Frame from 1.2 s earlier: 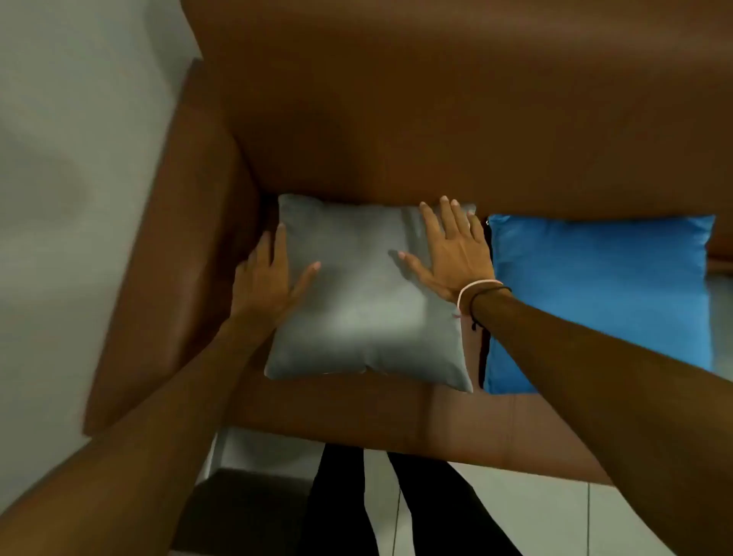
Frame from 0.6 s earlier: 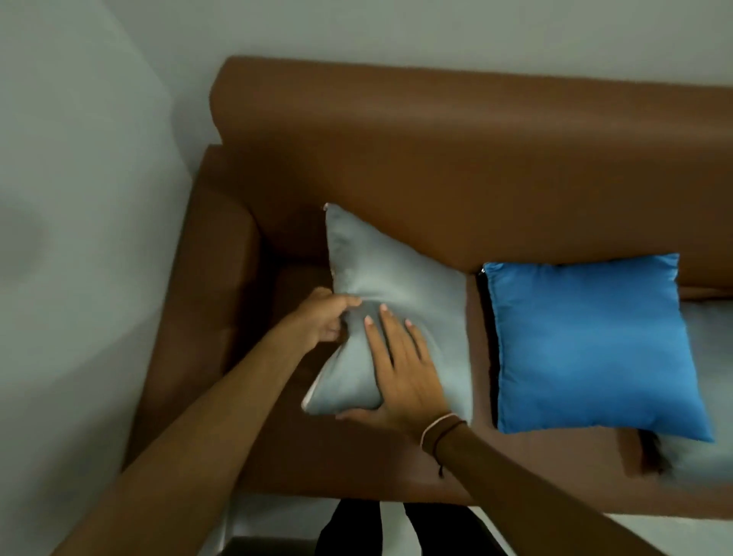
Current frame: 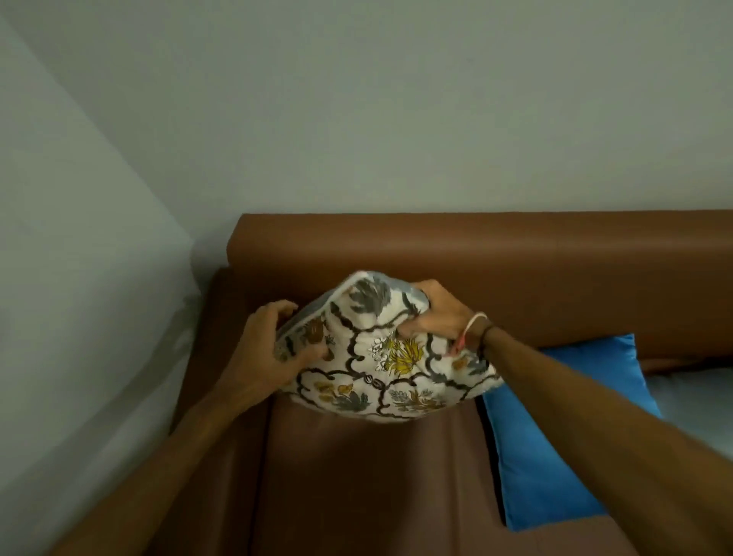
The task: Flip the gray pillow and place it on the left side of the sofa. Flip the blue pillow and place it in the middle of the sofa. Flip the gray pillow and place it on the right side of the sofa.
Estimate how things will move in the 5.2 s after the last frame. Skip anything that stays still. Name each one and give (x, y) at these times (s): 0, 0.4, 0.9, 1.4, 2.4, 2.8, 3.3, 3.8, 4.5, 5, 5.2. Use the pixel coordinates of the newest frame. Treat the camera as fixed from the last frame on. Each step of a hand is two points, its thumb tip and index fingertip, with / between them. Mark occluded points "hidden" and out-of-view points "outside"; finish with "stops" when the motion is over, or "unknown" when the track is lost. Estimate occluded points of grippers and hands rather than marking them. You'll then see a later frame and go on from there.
gray pillow with cream floral side: (378, 353) (339, 344) (329, 343) (293, 340) stops
blue pillow with fan-patterned side: (567, 430) (567, 430) (567, 430) (567, 430) (621, 448) (651, 412) (552, 349) (541, 343) (535, 346) stops
gray pillow with cream floral side: (696, 407) (696, 407) (696, 407) (696, 407) (696, 407) (696, 407) (696, 407) (696, 407) (731, 462) outside outside
left hand: (325, 347)/(299, 311) (312, 341)/(305, 297) (298, 342)/(283, 297) (495, 409)/(476, 341) (585, 433)/(589, 444) (683, 467)/(622, 359) (554, 371)/(516, 320) (534, 365)/(532, 323) (725, 492)/(673, 493) outside outside
right hand: (401, 337)/(393, 317) (360, 326)/(366, 284) (343, 331)/(375, 287) (492, 390)/(522, 338) (660, 514)/(652, 454) outside/(732, 384) (605, 332)/(594, 314) (633, 348)/(639, 321) outside outside outside

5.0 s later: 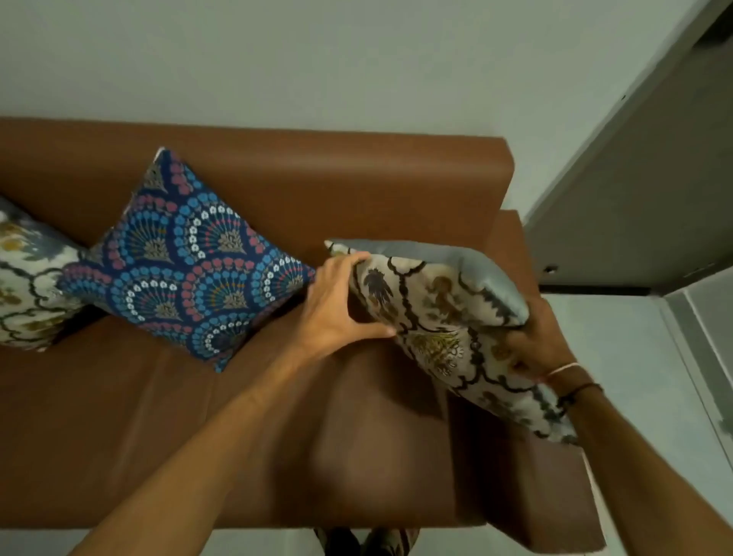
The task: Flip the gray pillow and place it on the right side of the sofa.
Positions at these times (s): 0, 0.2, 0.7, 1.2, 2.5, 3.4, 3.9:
blue pillow with fan-patterned side: (187, 264) (187, 264) (187, 264) (187, 264) (168, 268) (182, 270) (191, 265)
gray pillow with cream floral side: (452, 332) (445, 321) (402, 258) (404, 259) (379, 248) (348, 253) (348, 253)
left hand: (399, 332)/(373, 262) (380, 330)/(360, 233) (368, 282)/(344, 234) (368, 265)/(354, 220) (226, 298)/(254, 259) (116, 306)/(94, 231) (126, 288)/(106, 222)
right hand: (479, 322)/(486, 316) (475, 295)/(471, 270) (430, 213)/(448, 228) (429, 249)/(459, 220) (335, 264)/(349, 226) (210, 295)/(243, 238) (221, 284)/(248, 241)

